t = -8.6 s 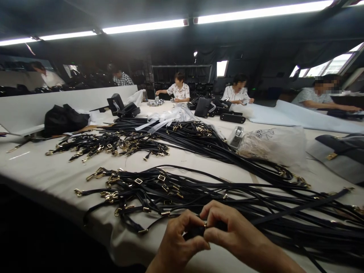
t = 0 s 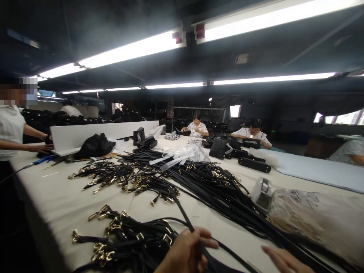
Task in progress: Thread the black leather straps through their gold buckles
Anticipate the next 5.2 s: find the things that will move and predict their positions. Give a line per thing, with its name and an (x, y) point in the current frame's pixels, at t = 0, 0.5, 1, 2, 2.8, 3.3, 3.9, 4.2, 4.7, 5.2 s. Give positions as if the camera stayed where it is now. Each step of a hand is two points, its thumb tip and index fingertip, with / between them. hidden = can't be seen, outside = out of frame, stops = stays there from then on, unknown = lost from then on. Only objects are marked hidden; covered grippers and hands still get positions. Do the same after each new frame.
long black leather strap: (192, 230) (197, 227) (203, 224) outside outside outside outside outside outside outside
short black strap with gold buckle: hidden hidden (159, 205) outside outside outside outside outside outside outside
left hand: (201, 227)/(207, 237) (171, 211)/(174, 216) (163, 207)/(162, 207) outside outside outside outside outside outside outside

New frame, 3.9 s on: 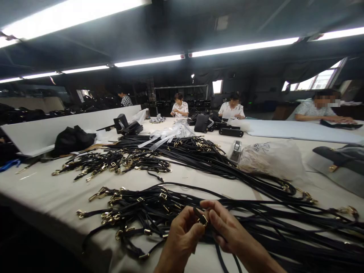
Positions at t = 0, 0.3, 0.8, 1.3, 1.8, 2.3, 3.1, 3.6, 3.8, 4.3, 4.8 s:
long black leather strap: (216, 239) (216, 248) (220, 224) (220, 229) (223, 228) (202, 250) (199, 225) (204, 233) (206, 236) (204, 238) (201, 236)
short black strap with gold buckle: (202, 219) (206, 228) (208, 232) (209, 235) (208, 235) (203, 230) (196, 230) (192, 233) (192, 239) (196, 240) (193, 239)
left hand: (207, 225)/(206, 221) (219, 225)/(220, 229) (215, 241)/(214, 250) (206, 234)/(212, 230) (208, 231)/(208, 222) (210, 232)/(206, 220) (209, 232)/(210, 225) (200, 242)/(197, 234) (201, 251)/(196, 239) (193, 256)/(193, 242) (196, 245)/(197, 237)
right hand: (202, 215)/(200, 210) (205, 201)/(193, 202) (223, 213)/(215, 215) (220, 219)/(216, 223) (220, 225)/(214, 226) (217, 248)/(205, 234) (205, 219)/(201, 206) (194, 216)/(200, 234) (206, 233)/(217, 251) (204, 234)/(214, 250) (195, 242)/(201, 242)

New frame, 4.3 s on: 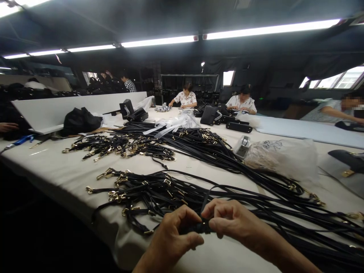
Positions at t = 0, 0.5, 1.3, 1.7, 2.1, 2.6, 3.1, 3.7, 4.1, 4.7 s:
long black leather strap: (209, 226) (206, 223) (207, 232) (208, 234) (209, 227) (209, 235) (208, 236) (212, 237) (212, 240) (210, 240)
short black strap with gold buckle: (201, 227) (197, 225) (199, 230) (199, 232) (198, 231) (175, 230) (196, 236) (195, 235) (201, 239) (199, 237)
left hand: (198, 240)/(198, 227) (201, 231)/(201, 224) (203, 222)/(197, 237) (205, 222)/(198, 235) (190, 220)/(196, 224) (175, 224)/(179, 228) (200, 240)/(199, 244) (202, 242)/(205, 233) (212, 247)/(215, 237) (204, 247)/(206, 238)
right hand: (211, 223)/(221, 238) (200, 228)/(206, 229) (202, 230)/(198, 233) (205, 229)/(200, 233) (213, 229)/(214, 234) (222, 236)/(226, 245) (204, 226)/(207, 244) (215, 234)/(219, 252) (215, 244)/(217, 256) (214, 242)/(217, 247)

